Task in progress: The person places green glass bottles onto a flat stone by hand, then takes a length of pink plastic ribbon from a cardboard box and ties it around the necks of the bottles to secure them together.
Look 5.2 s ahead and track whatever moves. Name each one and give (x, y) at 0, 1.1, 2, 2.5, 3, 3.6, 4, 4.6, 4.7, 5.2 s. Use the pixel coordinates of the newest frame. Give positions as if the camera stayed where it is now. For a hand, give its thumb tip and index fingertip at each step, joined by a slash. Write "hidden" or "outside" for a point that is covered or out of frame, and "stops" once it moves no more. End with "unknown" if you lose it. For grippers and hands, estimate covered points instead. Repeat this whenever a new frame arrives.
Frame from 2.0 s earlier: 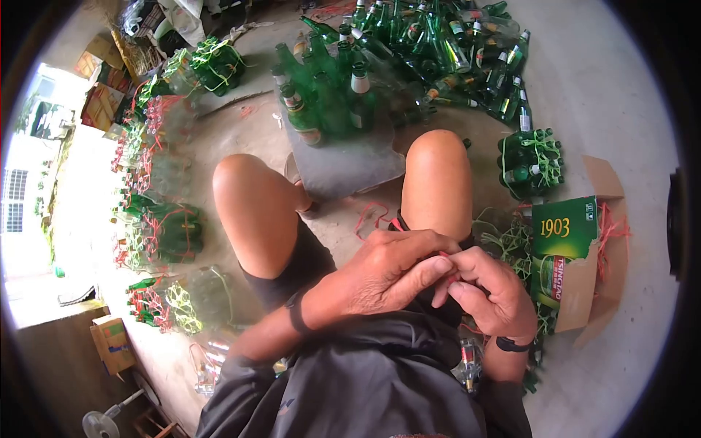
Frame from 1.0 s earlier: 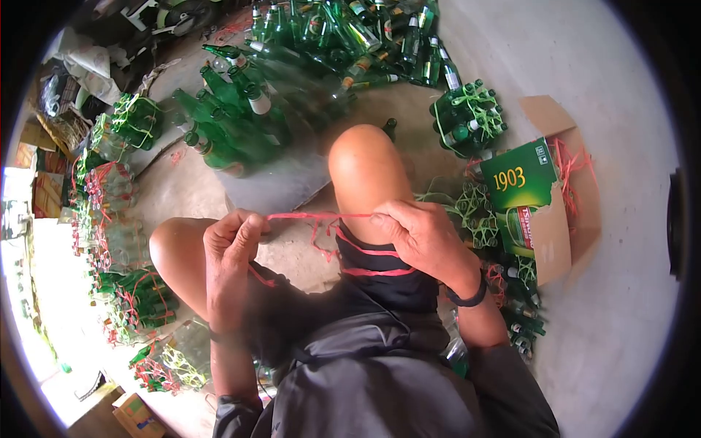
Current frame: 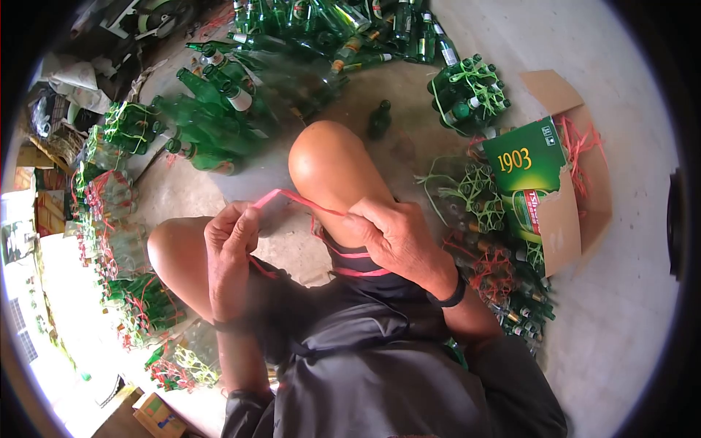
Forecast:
pink plastic ribbon: (307, 203) (293, 217) (290, 219) (289, 219) (286, 218) (281, 219) (283, 219) (274, 216) (275, 215) (280, 214)
left hand: (252, 209)/(263, 217) (252, 207)/(255, 213) (245, 204)/(248, 211) (245, 205)/(250, 209) (240, 205)/(245, 209) (230, 210)/(240, 213) stops
right hand: (354, 218)/(356, 215) (332, 247)/(342, 238) (329, 251)/(335, 240) (320, 251)/(338, 242) (323, 252)/(338, 240) (330, 252)/(332, 238) (328, 248)/(331, 238) (332, 248)/(330, 236) (331, 247)/(330, 235) (337, 244)/(332, 235)

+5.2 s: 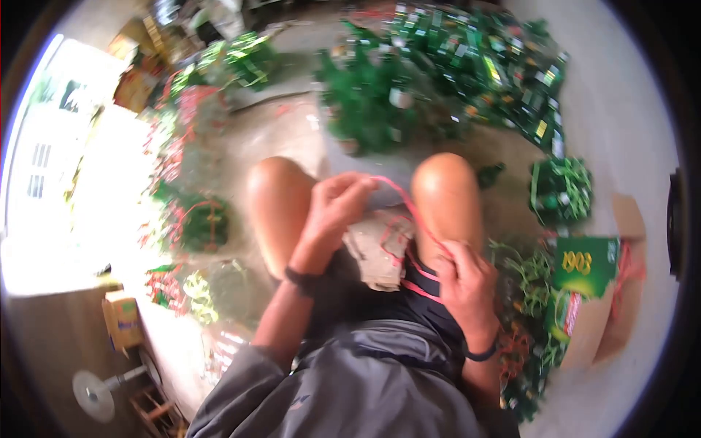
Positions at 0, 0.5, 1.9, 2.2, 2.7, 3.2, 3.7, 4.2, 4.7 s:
pink plastic ribbon: (412, 208) (439, 203) (418, 199) (416, 201) (417, 201) (405, 163) (385, 80) (430, 103) (503, 180)
left hand: (367, 182)/(374, 189) (392, 190)/(397, 199) (367, 175)/(375, 184) (366, 173)/(373, 181) (356, 167)/(364, 176) (315, 131)/(327, 136) (288, 70)/(295, 74) (336, 78)/(345, 88) (415, 136)/(417, 147)
right hand: (446, 256)/(446, 247) (456, 247)/(456, 238) (463, 250)/(461, 242) (460, 248)/(461, 241) (461, 251)/(460, 239) (498, 218)/(487, 219) (484, 115)/(482, 122) (541, 160)/(538, 165) (605, 235)/(601, 241)

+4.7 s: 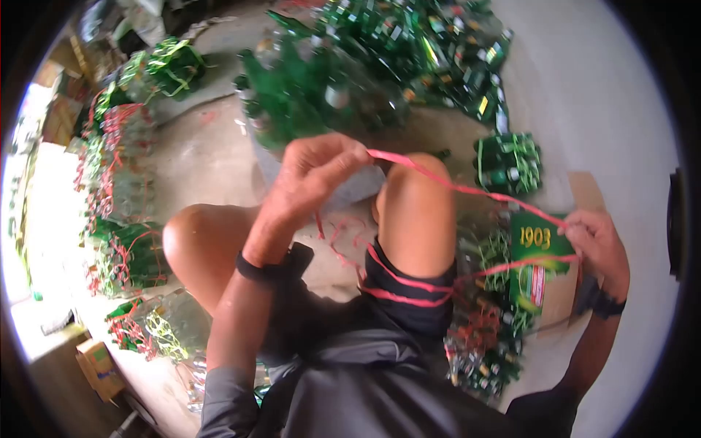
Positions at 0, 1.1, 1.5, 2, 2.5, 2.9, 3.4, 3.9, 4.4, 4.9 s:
pink plastic ribbon: (466, 189) (446, 182) (438, 177) (421, 161) (353, 102) (291, 50) (274, 26) (258, 156) (265, 163) (270, 174)
left hand: (363, 151)/(365, 162) (379, 154)/(380, 162) (371, 155)/(373, 159) (358, 145)/(364, 155) (260, 110)/(272, 116) (186, 87)/(193, 86) (211, 68)/(216, 70) (244, 105)/(249, 110) (255, 113)/(260, 120) (257, 123)/(262, 130)
right hand: (572, 230)/(567, 234) (455, 395)/(460, 383) (500, 387)/(515, 373) (466, 203)/(464, 173) (423, 127)/(422, 144) (407, 42)/(407, 59) (353, 16)/(352, 25) (342, 63)/(344, 70) (343, 81)/(342, 85) (347, 98)/(345, 101)

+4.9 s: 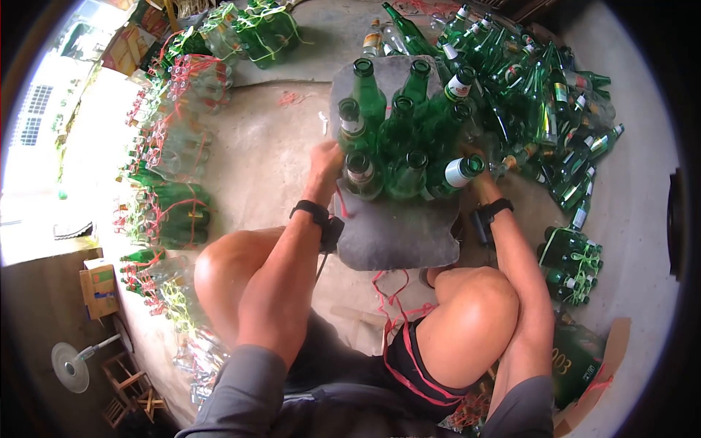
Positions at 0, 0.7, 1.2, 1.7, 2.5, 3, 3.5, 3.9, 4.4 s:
pink plastic ribbon: (342, 201) (468, 243) (368, 245) (364, 204) (367, 206) (382, 215) (401, 213) (408, 207) (408, 208)
left hand: (345, 139)/(349, 148) (345, 170)/(353, 180) (353, 192)/(358, 196) (376, 211)/(380, 209) (388, 216)/(392, 214) (408, 233)/(413, 237) (430, 218)/(436, 223) (436, 211)/(442, 216) (437, 212)/(440, 217)
right hand: (453, 149)/(449, 151) (454, 191)/(448, 197) (452, 202)/(448, 213) (453, 214)/(453, 225) (445, 229)/(445, 243) (457, 216)/(453, 230) (444, 240)/(435, 257) (440, 246)/(436, 257) (455, 217)/(447, 221)

